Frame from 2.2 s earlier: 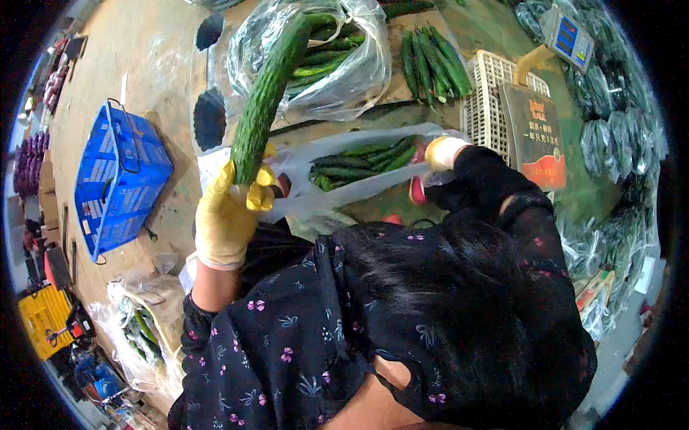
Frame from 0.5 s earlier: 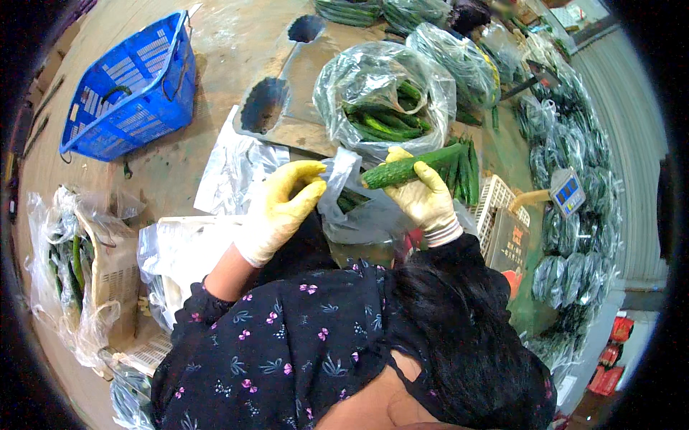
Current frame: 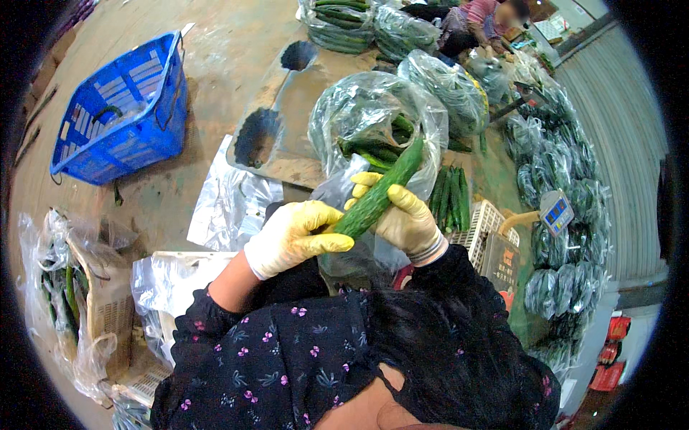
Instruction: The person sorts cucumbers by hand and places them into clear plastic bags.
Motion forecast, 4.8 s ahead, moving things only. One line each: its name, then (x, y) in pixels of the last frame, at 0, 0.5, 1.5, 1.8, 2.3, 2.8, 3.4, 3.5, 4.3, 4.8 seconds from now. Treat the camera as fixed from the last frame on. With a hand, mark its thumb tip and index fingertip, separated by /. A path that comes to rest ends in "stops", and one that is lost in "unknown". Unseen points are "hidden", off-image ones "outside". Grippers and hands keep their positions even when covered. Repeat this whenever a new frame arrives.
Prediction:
long green cucumber: (382, 193) (354, 180) (445, 199) (458, 201) (406, 202) (399, 197) (494, 243) (492, 243) (424, 234) (494, 252)
thin translucent plastic bag: (231, 202) (231, 202) (230, 205) (233, 207) (247, 161) (290, 216) (419, 261) (419, 265) (378, 244) (408, 253)
left hand: (347, 242)/(343, 225) (321, 188)/(338, 192) (263, 235)/(246, 226) (253, 230)/(250, 231) (277, 160)/(283, 151) (379, 281)/(379, 237) (379, 274)/(381, 271) (385, 290)/(383, 288) (393, 261)/(399, 259) (355, 218)/(361, 223)
right hand: (401, 187)/(362, 176) (381, 167)/(348, 172) (450, 183)/(434, 179) (457, 193)/(444, 187) (405, 193)/(383, 175) (389, 209)/(380, 191) (472, 254)/(474, 226) (469, 255)/(473, 229) (405, 258)/(412, 233) (471, 256)/(481, 240)

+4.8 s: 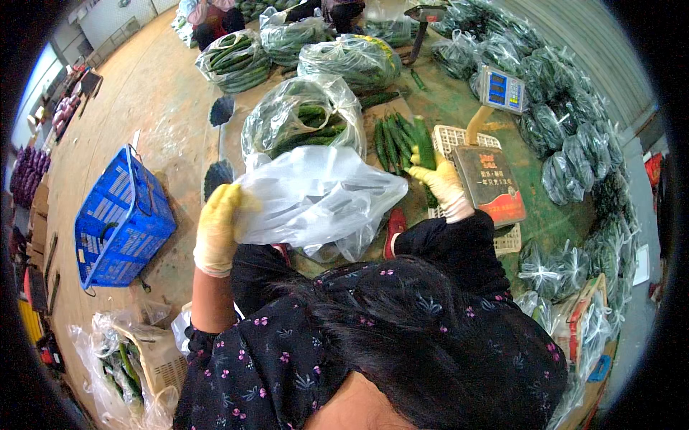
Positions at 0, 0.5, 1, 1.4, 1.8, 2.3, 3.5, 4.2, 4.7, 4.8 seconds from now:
long green cucumber: (426, 156) (392, 150) (481, 116) (334, 224) (361, 219) (361, 219) hidden hidden hidden hidden
thin translucent plastic bag: (321, 199) (330, 200) (356, 182) (320, 198) (351, 213) (351, 184) (332, 193) (299, 197) (335, 195) (338, 195)
dark green cucumber: hidden hidden hidden hidden (386, 136) (390, 139) (346, 202) hidden hidden hidden
long curved cucumber: hidden hidden hidden hidden hidden hidden hidden (317, 160) (332, 114) (340, 115)
left hand: (237, 190)/(249, 193) (283, 194)/(282, 180) (307, 195)/(326, 189) (240, 187)/(260, 183) (311, 191)/(322, 202) (309, 160)/(332, 170) (285, 157)/(310, 158) (324, 176)/(333, 173) (311, 172)/(324, 171) (306, 169)/(321, 169)
right hand: (408, 173)/(413, 154) (383, 173)/(385, 149) (449, 124)/(453, 98) (347, 234)/(341, 216) (380, 191)/(368, 190) (382, 168)/(400, 153) (363, 222)/(356, 198) (303, 175)/(301, 167) (338, 104)/(333, 95) (363, 87)/(351, 82)

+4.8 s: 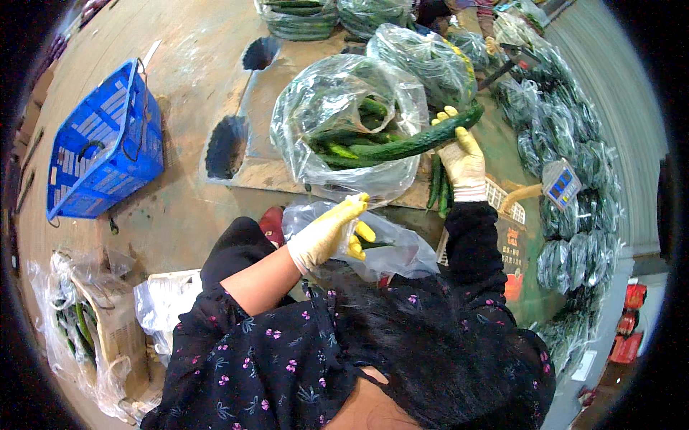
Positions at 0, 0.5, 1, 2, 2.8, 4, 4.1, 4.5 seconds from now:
thin translucent plastic bag: (382, 245) (375, 255) (371, 251) (358, 247) (367, 251) (364, 237) stops
long curved cucumber: (418, 143) (441, 215) (378, 257) hidden hidden hidden hidden hidden
dark green cucumber: hidden hidden hidden (356, 170) (365, 210) hidden hidden hidden
left hand: (360, 203)/(369, 198) (342, 186)/(357, 188) (364, 219)/(374, 213) (370, 224)/(377, 217) (355, 196)/(372, 203) (362, 214)/(372, 219) stops
right hand: (461, 129)/(448, 112) (502, 184)/(475, 172) (394, 250)/(395, 252) (379, 178)/(363, 186) (363, 236)/(355, 221) (379, 206)/(379, 204) (379, 203)/(378, 202) (371, 186)/(374, 153)

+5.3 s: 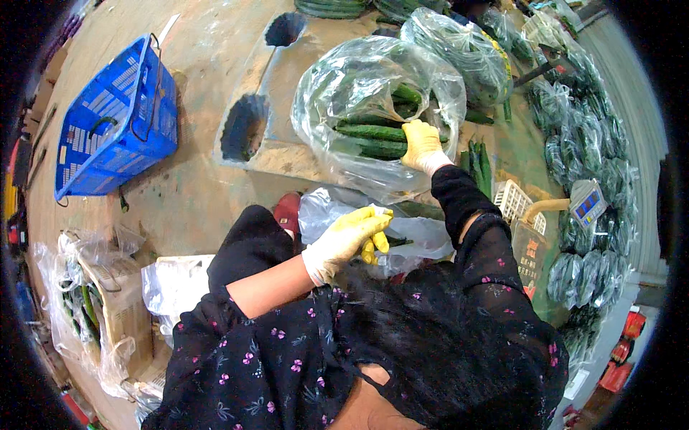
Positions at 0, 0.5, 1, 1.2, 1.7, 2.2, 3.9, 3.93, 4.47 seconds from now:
thin translucent plastic bag: (398, 236) (410, 243) (404, 257) (397, 262) (397, 263) (399, 259) (398, 247) stops
pair of green cucumbers: (375, 135) (486, 100) (544, 256) (514, 266) (506, 260) (469, 236) (546, 365) (542, 367) (459, 372)
left hand: (384, 216)/(393, 217) (383, 206)/(393, 209) (400, 211)/(406, 215) (412, 226)/(408, 237) (404, 208)/(409, 231) (411, 226)/(408, 240) (346, 186)/(363, 192) (344, 185)/(360, 191) (344, 194)/(359, 203)
right hand: (405, 153)/(406, 134) (450, 124)/(439, 100) (484, 204)/(442, 154) (477, 202)/(443, 153) (463, 193)/(451, 161) (429, 211)/(452, 166) (553, 344)/(554, 331) (548, 349)/(550, 337) (458, 347)/(455, 345)

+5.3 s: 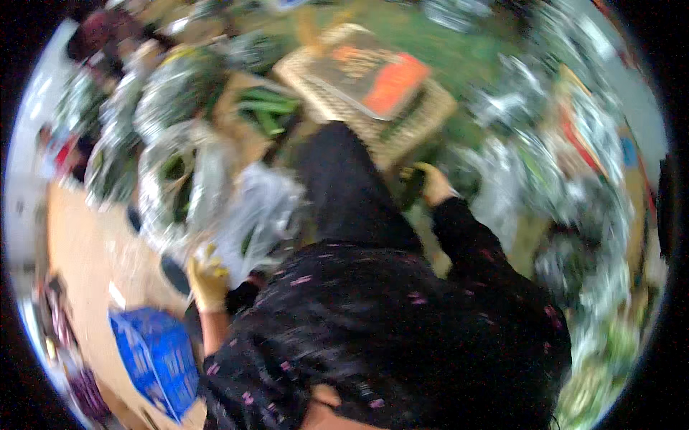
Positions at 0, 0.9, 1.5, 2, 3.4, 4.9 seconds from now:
thin translucent plastic bag: (256, 220) (251, 223) (254, 222) (223, 253) (230, 230) (223, 217)
green cucumber: (411, 188) hidden hidden hidden (270, 216) hidden
large clear sack of cucumbers: (185, 188) (185, 188) (185, 188) (185, 188) (185, 188) (158, 190)
left hand: (189, 255)/(207, 242) (209, 257)/(227, 248) (210, 252)/(225, 244) (223, 244)/(241, 234) (184, 236)/(201, 220) (200, 221)/(210, 210)
right hand: (419, 176)/(413, 166) (217, 215)/(222, 205) (233, 213)/(229, 197) (266, 190)/(259, 180) (280, 216)/(282, 213) (118, 181)/(114, 173)

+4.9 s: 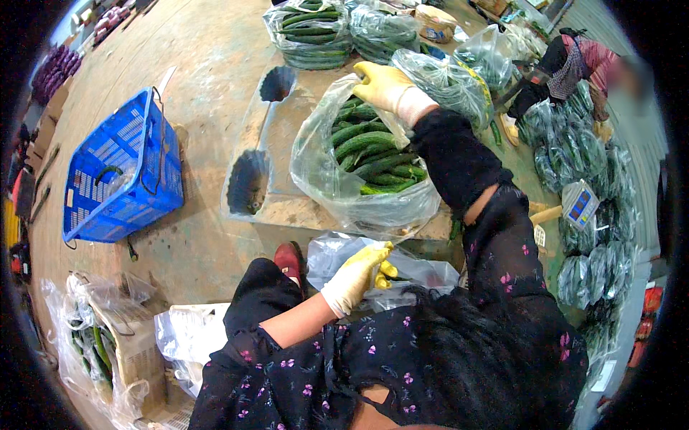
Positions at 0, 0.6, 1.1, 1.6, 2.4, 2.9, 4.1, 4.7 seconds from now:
thin translucent plastic bag: (404, 277) (385, 270) (400, 270) (391, 262) (403, 266) (407, 273) (397, 279) (393, 266)
handful of green cucumbers: hidden hidden hidden (336, 154) (354, 173) (387, 173) (376, 272) (386, 261)
left hand: (383, 251)/(392, 248) (382, 253)/(392, 249) (377, 255)/(388, 251) (369, 255)/(382, 253) (372, 251)/(383, 250) (368, 240)/(382, 240) (348, 229)/(374, 237) (360, 238)/(378, 244)
right hand: (354, 87)/(355, 71) (355, 149)/(351, 154) (374, 147)/(370, 135) (361, 142)/(348, 125) (371, 169)/(370, 159) (412, 189)/(410, 169) (387, 284)/(376, 272) (375, 181)/(370, 176)

